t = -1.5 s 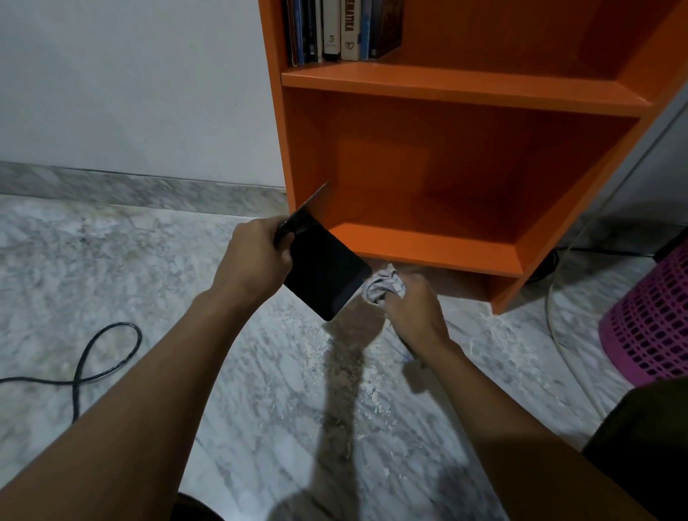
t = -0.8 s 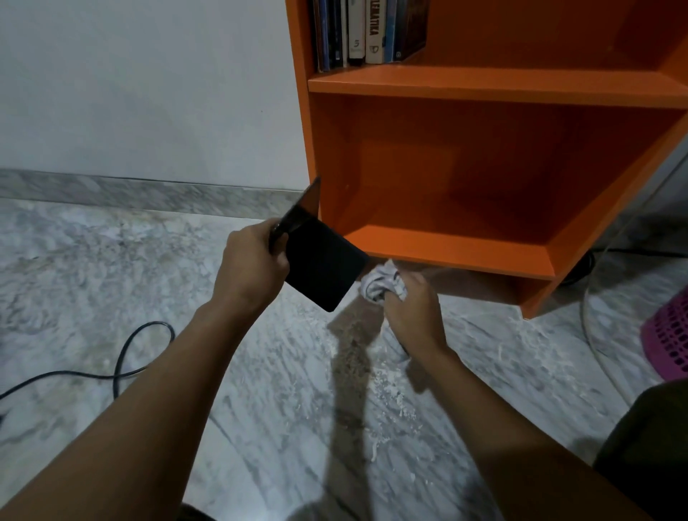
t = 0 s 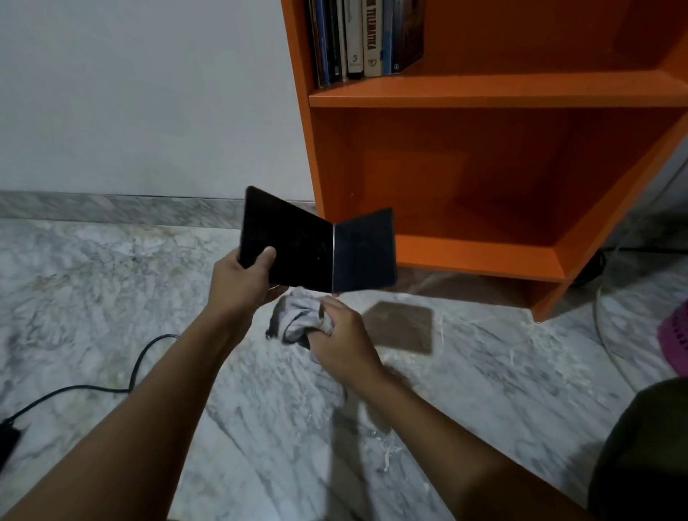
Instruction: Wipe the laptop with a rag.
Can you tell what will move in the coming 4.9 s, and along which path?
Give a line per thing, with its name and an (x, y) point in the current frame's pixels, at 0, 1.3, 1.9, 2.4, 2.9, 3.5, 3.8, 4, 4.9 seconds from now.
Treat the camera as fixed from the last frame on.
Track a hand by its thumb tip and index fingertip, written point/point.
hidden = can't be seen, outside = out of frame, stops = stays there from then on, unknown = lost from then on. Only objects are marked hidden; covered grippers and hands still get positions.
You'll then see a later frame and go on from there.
black L-shaped metal bookend: (317, 247) (317, 290) (316, 286) (308, 287) (307, 278) (302, 290) (321, 289) (311, 291) (301, 316)
white and lilac checked rag: (298, 317) (373, 308) (294, 337) (335, 285) (307, 330) (328, 299) (351, 312) (343, 329) (330, 293)
left hand: (270, 248)/(275, 249) (285, 283)/(300, 292) (288, 282)/(303, 289) (290, 277)/(306, 280) (279, 271)/(293, 273) (285, 273)/(293, 280) (295, 277)/(303, 287) (282, 278)/(286, 291) (291, 293)/(288, 302)
right hand: (313, 326)/(305, 322) (371, 285)/(379, 282) (324, 346)/(291, 318) (347, 303)/(337, 265) (315, 328)/(306, 313) (343, 311)/(328, 283) (375, 323)/(355, 294) (362, 337)/(338, 308) (351, 301)/(331, 286)

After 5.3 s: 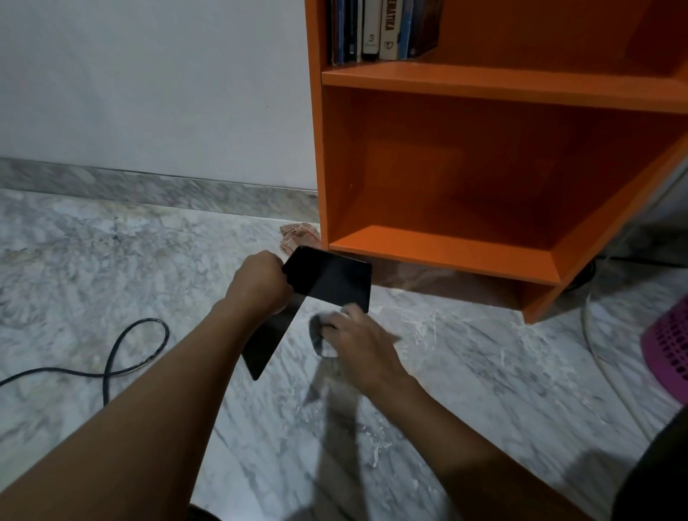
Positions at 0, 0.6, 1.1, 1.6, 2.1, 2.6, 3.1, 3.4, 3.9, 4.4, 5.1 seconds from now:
black L-shaped metal bookend: (310, 285) (303, 273) (304, 282) (315, 285) (321, 291) (310, 286) (289, 280) (292, 289) (315, 310) (326, 330) (290, 312)
white and lilac checked rag: (325, 334) (388, 343) (368, 341) (362, 304) (374, 328) (353, 336) (317, 334) (354, 361) (353, 367) (358, 357) (338, 347)
left hand: (278, 278)/(277, 287) (271, 266)/(272, 278) (285, 268)/(290, 271) (294, 273)/(300, 279) (303, 271)/(314, 276) (291, 270)/(294, 282) (276, 267)/(279, 276) (273, 263)/(277, 263) (288, 279)/(295, 272) (301, 294)/(310, 287) (280, 274)/(255, 261)
right hand: (339, 352)/(325, 338) (390, 331)/(380, 335) (365, 309)/(357, 310) (362, 280)/(356, 280) (384, 305)/(380, 306) (351, 318)/(350, 326) (314, 332)/(303, 323) (353, 326)/(352, 338) (365, 337)/(357, 339) (361, 317)/(354, 320) (331, 315)/(331, 311)

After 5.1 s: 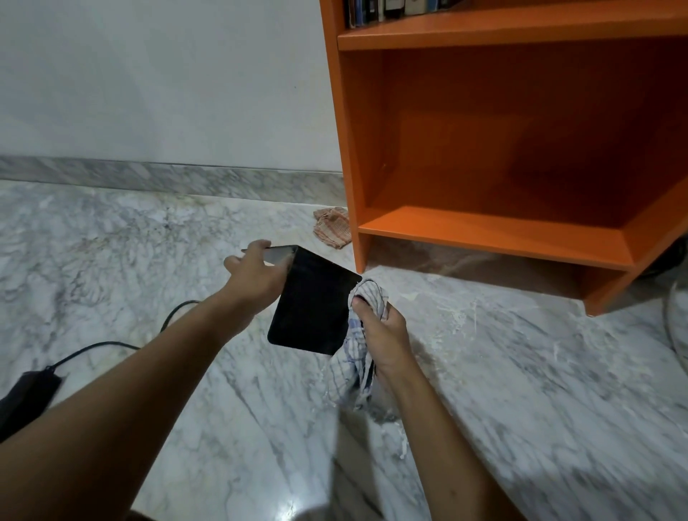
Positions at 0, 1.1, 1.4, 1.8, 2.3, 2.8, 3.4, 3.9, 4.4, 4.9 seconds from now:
black L-shaped metal bookend: (310, 295) (322, 325) (337, 325) (337, 321) (339, 339) (346, 358) (344, 367) (332, 373) (364, 300) (380, 289)
white and lilac checked rag: (360, 333) (348, 299) (383, 325) (383, 339) (373, 323) (365, 283) (365, 283) (378, 286) (402, 349) (418, 313)
left hand: (298, 257)/(275, 244) (332, 314)/(326, 326) (334, 327)/(330, 334) (329, 321)/(327, 330) (339, 335)/(337, 343) (345, 347)/(329, 354) (339, 363)/(322, 363) (324, 369)/(322, 373) (343, 326)/(337, 339) (359, 328)/(349, 339)
right hand: (352, 299)/(354, 295) (346, 287)/(340, 287) (386, 294)/(391, 309) (387, 312)/(385, 324) (371, 296)/(371, 312) (359, 272)/(356, 281) (360, 277)/(357, 277) (374, 279)/(367, 274) (408, 313)/(408, 306) (416, 278)/(414, 260)

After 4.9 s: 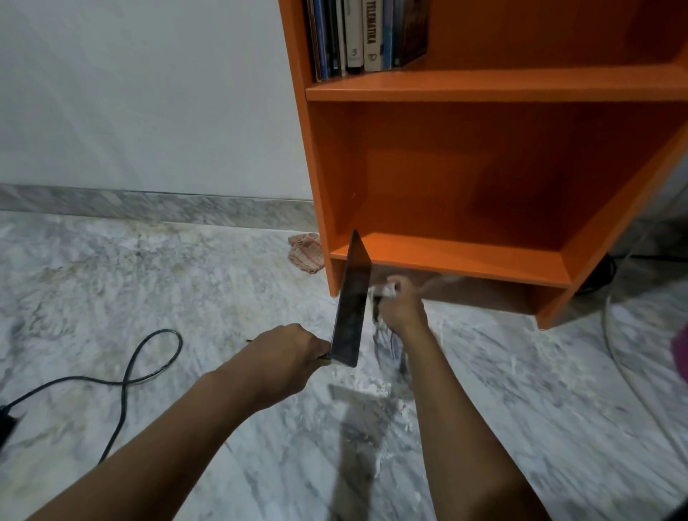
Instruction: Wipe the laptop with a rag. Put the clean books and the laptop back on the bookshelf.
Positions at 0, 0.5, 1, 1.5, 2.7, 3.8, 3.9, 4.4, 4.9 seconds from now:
black L-shaped metal bookend: (348, 312) (362, 271) (413, 169) outside outside outside outside (407, 11) (405, 12)
white and lilac checked rag: (387, 333) (383, 317) (457, 259) (608, 73) (561, 51) (454, 86) (457, 85) (440, 90) (440, 93)
row of books: (363, 37) (363, 37) (363, 37) (363, 37) outside outside outside outside outside
left hand: (330, 349)/(321, 360) (337, 322)/(354, 319) (397, 276)/(415, 257) (361, 95)/(353, 130) outside outside outside outside outside
right hand: (384, 300)/(382, 284) (366, 272)/(358, 256) (415, 186)/(421, 203) outside (493, 3)/(489, 13) (415, 64)/(421, 72) (416, 64)/(422, 71) (410, 65)/(408, 71) (409, 65)/(402, 64)

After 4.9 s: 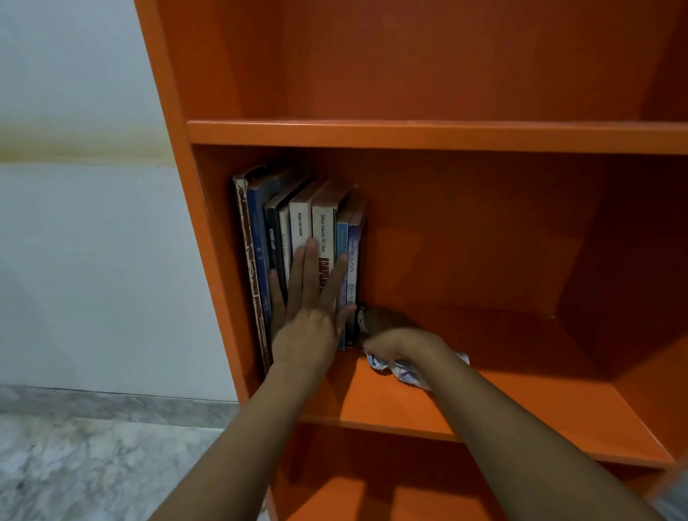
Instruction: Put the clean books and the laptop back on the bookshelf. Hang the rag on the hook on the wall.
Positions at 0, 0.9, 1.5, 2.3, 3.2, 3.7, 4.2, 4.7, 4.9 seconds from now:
white and lilac checked rag: (400, 368) (402, 350) (381, 325) (314, 452) (431, 397) (524, 321) (349, 361) (266, 417) (197, 374)
row of books: (303, 258) (304, 255) (305, 272) stops
left hand: (351, 303)/(336, 251) (347, 315)/(337, 256) (282, 351)/(282, 322) (238, 344)/(247, 341) (258, 370)/(248, 358) (297, 392)/(228, 376) (254, 400)/(246, 369) (216, 371)/(270, 374) (186, 302)/(221, 346)
right hand: (367, 339)/(359, 326) (369, 323)/(364, 317) (383, 331)/(392, 315) (337, 443)/(286, 417) (450, 405)/(416, 356) (534, 329)/(535, 303) (365, 378)/(358, 367) (250, 355)/(236, 379) (192, 266)/(163, 302)

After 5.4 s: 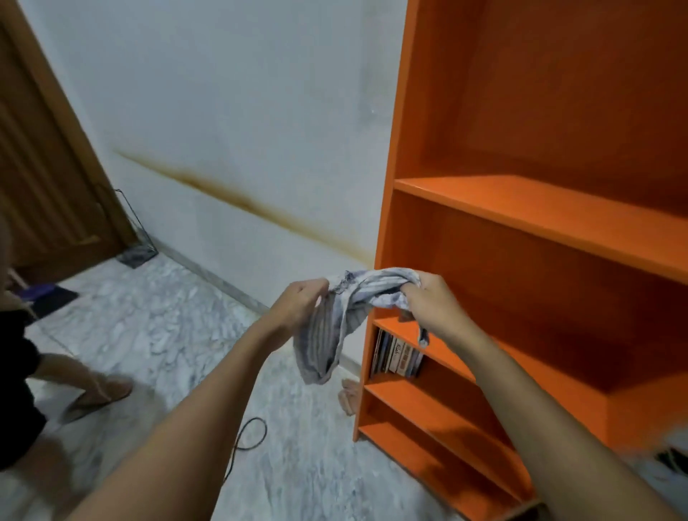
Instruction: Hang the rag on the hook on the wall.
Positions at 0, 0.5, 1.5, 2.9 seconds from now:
white and lilac checked rag: (344, 301) (329, 213) (307, 64) (405, 7)
left hand: (337, 282)/(325, 299) (314, 236)/(317, 239) (291, 90)/(292, 100) (386, 12)/(379, 22)
right hand: (403, 282)/(377, 278) (403, 180)/(374, 172) (351, 17)/(338, 27) (419, 1)/outside

